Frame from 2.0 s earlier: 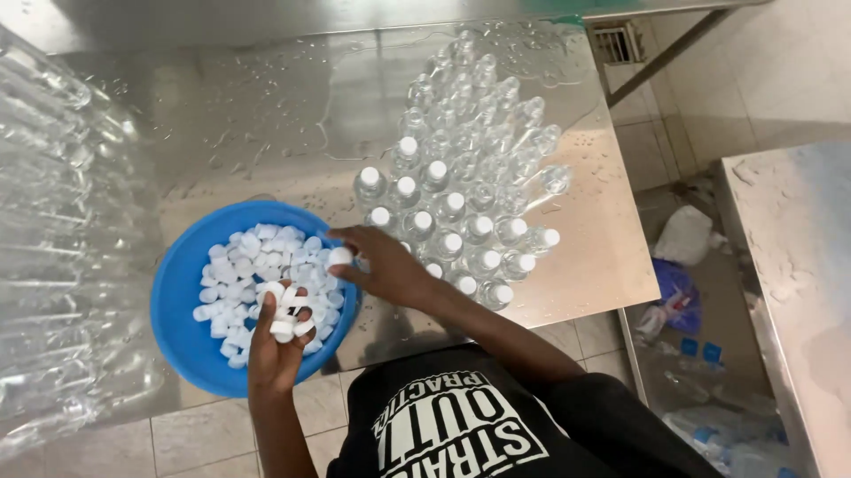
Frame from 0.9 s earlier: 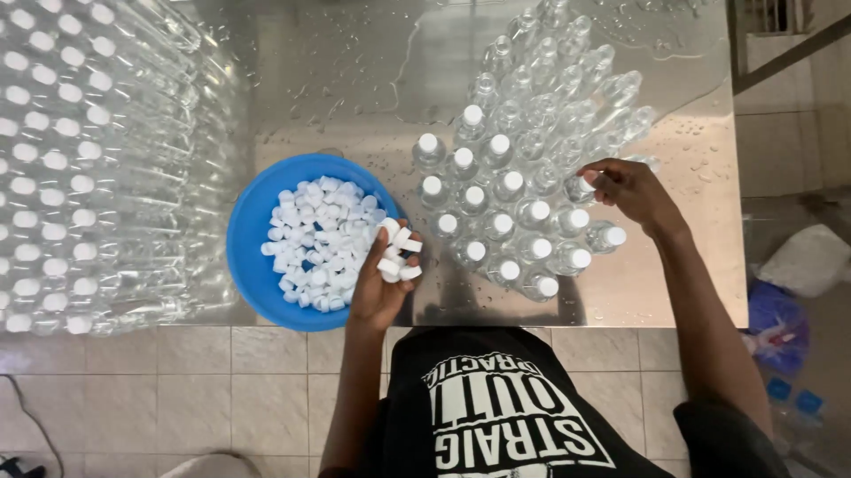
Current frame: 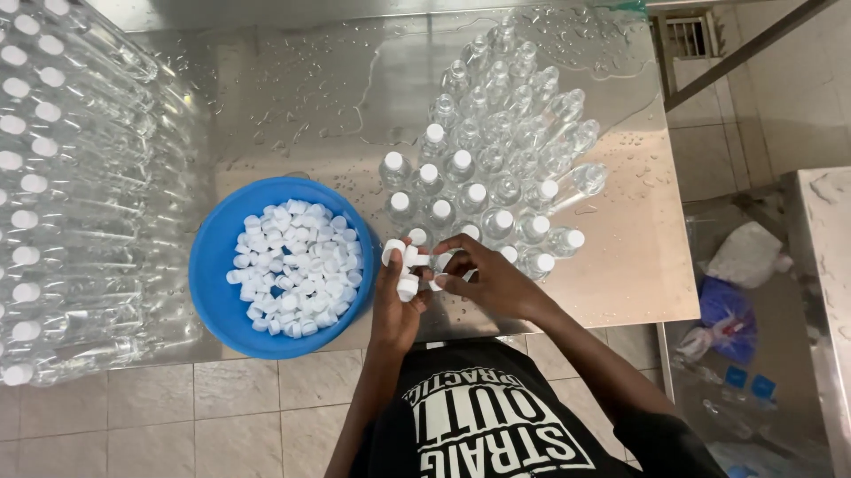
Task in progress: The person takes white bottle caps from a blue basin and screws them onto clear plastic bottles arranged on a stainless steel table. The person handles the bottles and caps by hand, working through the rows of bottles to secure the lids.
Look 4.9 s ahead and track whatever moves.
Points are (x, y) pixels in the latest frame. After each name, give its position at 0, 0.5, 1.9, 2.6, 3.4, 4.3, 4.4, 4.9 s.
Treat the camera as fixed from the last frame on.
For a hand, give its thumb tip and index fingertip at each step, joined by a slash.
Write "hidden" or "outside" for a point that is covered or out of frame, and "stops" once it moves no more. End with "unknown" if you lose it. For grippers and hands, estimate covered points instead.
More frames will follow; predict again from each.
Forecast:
handful of white bottle caps: (406, 267) (400, 273) (419, 259) (408, 272) (437, 285) (414, 282) (415, 282) (432, 290)
white bottle cap: (437, 281) (515, 185) stops
white bottle cap: hidden hidden (466, 233) (501, 147) stops
white bottle cap: hidden hidden hidden hidden (431, 259) (477, 127) stops
left hand: (393, 250)/(411, 241) (385, 259)/(405, 249) (414, 250)/(427, 237) (404, 260)/(416, 248) (438, 258)/(463, 263) (412, 263)/(435, 253) (413, 261)/(437, 254) (440, 259)/(471, 265)
right hand: (438, 283)/(437, 253) (515, 196)/(508, 175) (464, 227)/(458, 223) (495, 149)/(495, 147) (442, 257)/(429, 248) (465, 124)/(466, 124) (466, 122)/(465, 121) (433, 255)/(416, 252)

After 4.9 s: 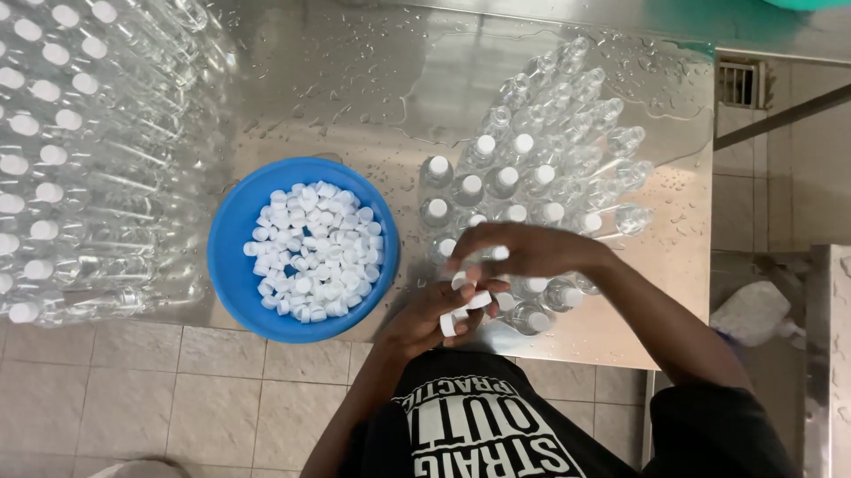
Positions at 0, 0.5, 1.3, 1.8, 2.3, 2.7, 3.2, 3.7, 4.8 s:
handful of white bottle caps: (461, 308) (445, 286) (434, 282) (443, 290) (466, 297) (462, 302) (510, 295) (520, 280) (465, 277)
white bottle cap: (460, 279) (510, 109) stops
white bottle cap: hidden hidden hidden (462, 271) (642, 222) (574, 186) (571, 181) (587, 185) (587, 185)
white bottle cap: hidden hidden hidden hidden hidden hidden hidden (564, 269) (560, 143)
left hand: (477, 279)/(505, 290) (448, 263)/(470, 255) (435, 258)/(455, 253) (447, 257)/(470, 270) (472, 263)/(491, 274) (463, 288)/(468, 268) (507, 282)/(507, 272) (539, 263)/(525, 266) (476, 269)/(465, 256)
right hand: (471, 274)/(452, 266) (492, 114)/(502, 101) (501, 118)/(493, 105) (466, 284)/(452, 259) (627, 234)/(646, 206) (567, 200)/(569, 175) (568, 179)/(565, 176) (559, 287)/(547, 262) (553, 144)/(547, 142)

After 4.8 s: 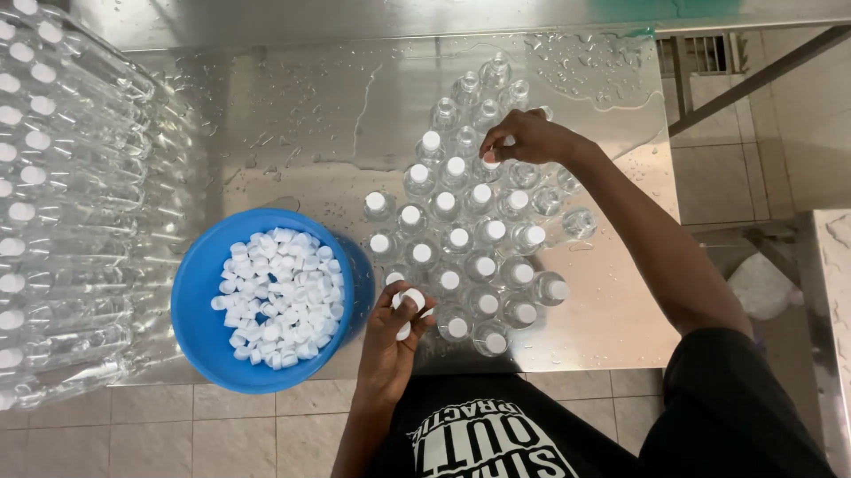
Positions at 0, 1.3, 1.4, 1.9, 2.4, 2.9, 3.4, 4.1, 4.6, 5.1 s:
handful of white bottle caps: (407, 309) (370, 306) (375, 301) (409, 266) hidden hidden hidden hidden hidden hidden
white bottle cap: hidden hidden hidden (420, 251) (445, 112) (453, 103) stops
white bottle cap: hidden hidden hidden hidden hidden (349, 310) (433, 279) (585, 217) (597, 213) (570, 242)
left hand: (414, 300)/(407, 288) (359, 286)/(377, 260) (372, 282)/(382, 260) (439, 260)/(402, 257) (388, 261)/(396, 263) (359, 307)/(348, 288) (426, 268)/(424, 255) (425, 296)/(430, 286) (259, 302)/(256, 297) (285, 251)/(244, 242)
right hand: (488, 160)/(483, 158) (466, 135)/(459, 137) (465, 133)/(459, 133) (436, 222)/(412, 205) (442, 117)/(440, 105) (445, 99)/(445, 101) (450, 147)/(435, 128) (583, 219)/(586, 197) (601, 197)/(590, 198) (579, 229)/(567, 232)

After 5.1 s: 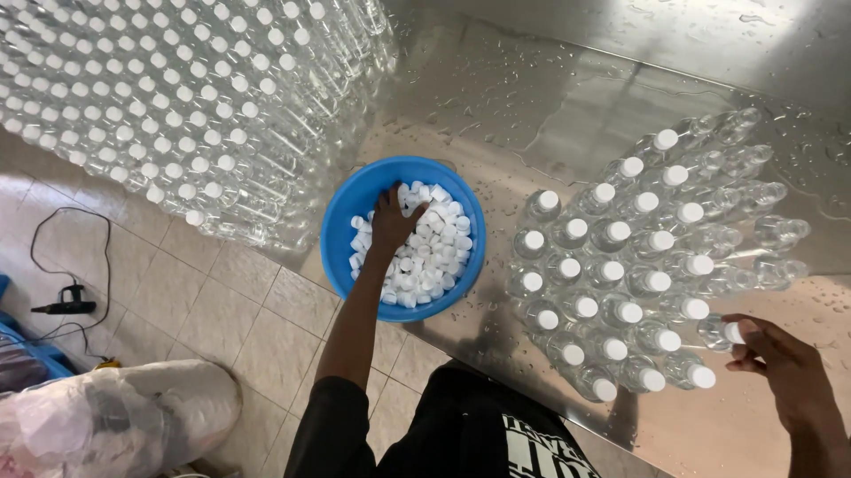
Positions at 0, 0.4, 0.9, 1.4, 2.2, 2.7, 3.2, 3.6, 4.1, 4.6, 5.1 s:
handful of white bottle caps: hidden hidden (388, 220) (482, 294) (522, 316) (560, 323) (613, 354) (585, 337) (572, 328) (596, 336) (584, 351)
white bottle cap: hidden hidden hidden (503, 271) (753, 280) (745, 274) (750, 280) stops
white bottle cap: hidden hidden hidden hidden hidden hidden (638, 330) (723, 237) (726, 235) (736, 238) (736, 238)
white bottle cap: hidden hidden hidden hidden hidden hidden hidden hidden hidden (627, 316) (742, 243)
left hand: (426, 206)/(395, 183) (439, 217)/(422, 196) (379, 198)/(386, 192) (478, 267)/(500, 254) (515, 278)/(544, 299) (566, 283)/(576, 307) (628, 315)/(646, 326) (585, 294)/(612, 313) (579, 298)/(607, 292) (597, 290)/(628, 316) (586, 290)/(629, 316)
right hand: (745, 324)/(725, 320) (763, 354)/(753, 333) (801, 359)/(803, 339) (500, 287)/(500, 262) (755, 280)/(744, 271) (741, 269)/(732, 274) (624, 339)/(624, 316) (705, 240)/(730, 228) (722, 230)/(716, 229) (670, 279)/(672, 247) (710, 243)/(702, 209)

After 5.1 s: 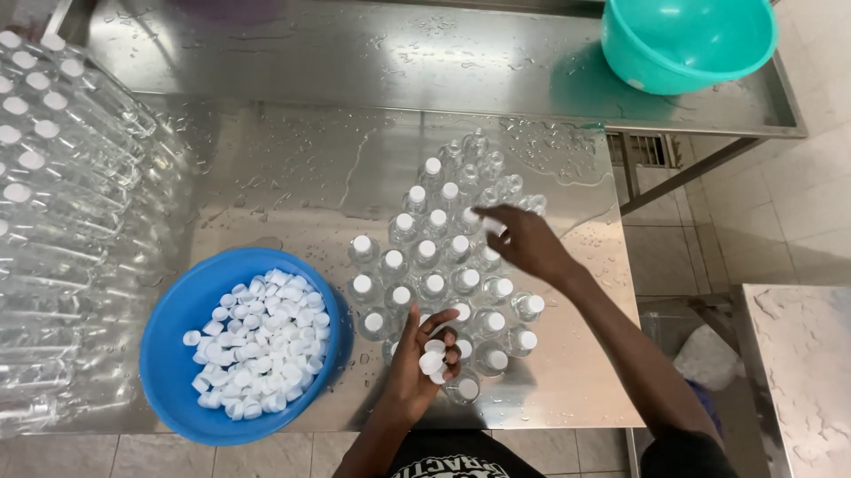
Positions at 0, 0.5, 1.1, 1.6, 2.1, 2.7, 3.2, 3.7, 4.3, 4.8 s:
handful of white bottle caps: (433, 361) (407, 373) (401, 367) (413, 330) (427, 340) (416, 350) (401, 349) (406, 330) hidden hidden
white bottle cap: (493, 227) (494, 193) stops
white bottle cap: hidden hidden hidden hidden (424, 337) (477, 174) stops
white bottle cap: hidden hidden hidden hidden hidden hidden hidden (418, 300) (455, 163) (458, 148)
white bottle cap: hidden hidden hidden hidden hidden hidden hidden hidden (386, 345) (350, 360)
left hand: (414, 308)/(456, 314) (368, 328)/(409, 339) (369, 322)/(405, 332) (389, 286)/(417, 296) (413, 288)/(427, 308) (416, 328)/(411, 322) (408, 316)/(404, 312) (410, 299)/(405, 284) (379, 300)/(384, 291) (345, 353)/(325, 320)
right hand: (486, 233)/(471, 210) (491, 206)/(484, 184) (487, 196)/(481, 193) (484, 196)/(483, 180) (432, 350)/(421, 331) (474, 184)/(471, 166) (468, 172)/(468, 171) (470, 170)/(463, 166) (449, 174)/(444, 158) (452, 140)/(450, 143)

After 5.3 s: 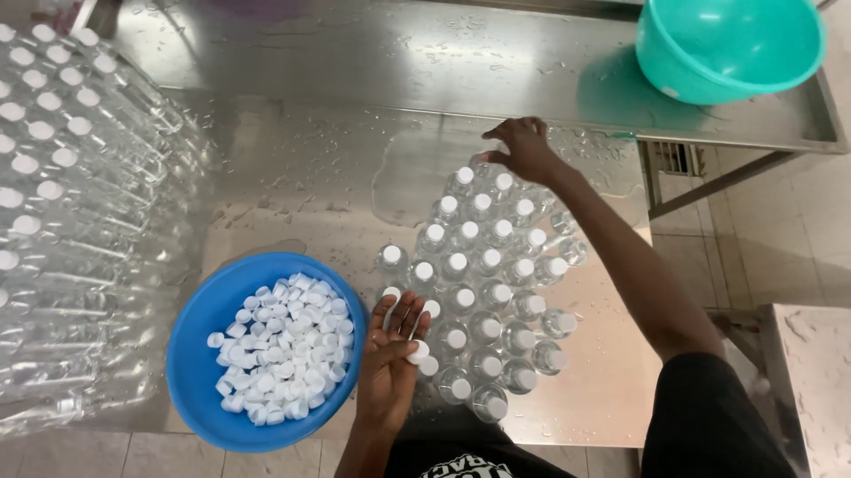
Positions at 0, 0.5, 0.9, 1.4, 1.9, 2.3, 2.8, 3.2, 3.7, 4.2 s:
handful of white bottle caps: hidden hidden hidden hidden hidden (265, 340) (319, 351) (396, 363) (405, 363) (417, 368)
white bottle cap: (416, 352) (512, 346) (584, 245) (585, 244) (583, 242) (583, 245) stops
white bottle cap: hidden hidden hidden hidden hidden hidden hidden (388, 340) (578, 209) (571, 216)
left hand: (414, 342)/(392, 298) (515, 358)/(494, 299) (369, 364)/(361, 340) (250, 368)/(240, 360) (280, 332)/(252, 316) (267, 332)/(258, 324) (311, 333)/(318, 314) (400, 338)/(393, 321) (402, 331)/(410, 321) (415, 336)/(420, 326)
right hand: (481, 158)/(482, 138) (516, 365)/(498, 341) (578, 256)/(577, 236) (585, 235)/(579, 234) (586, 233)/(577, 232) (588, 239)/(579, 235) (485, 314)/(476, 295) (402, 348)/(396, 329) (560, 214)/(569, 197) (571, 210)/(564, 211)

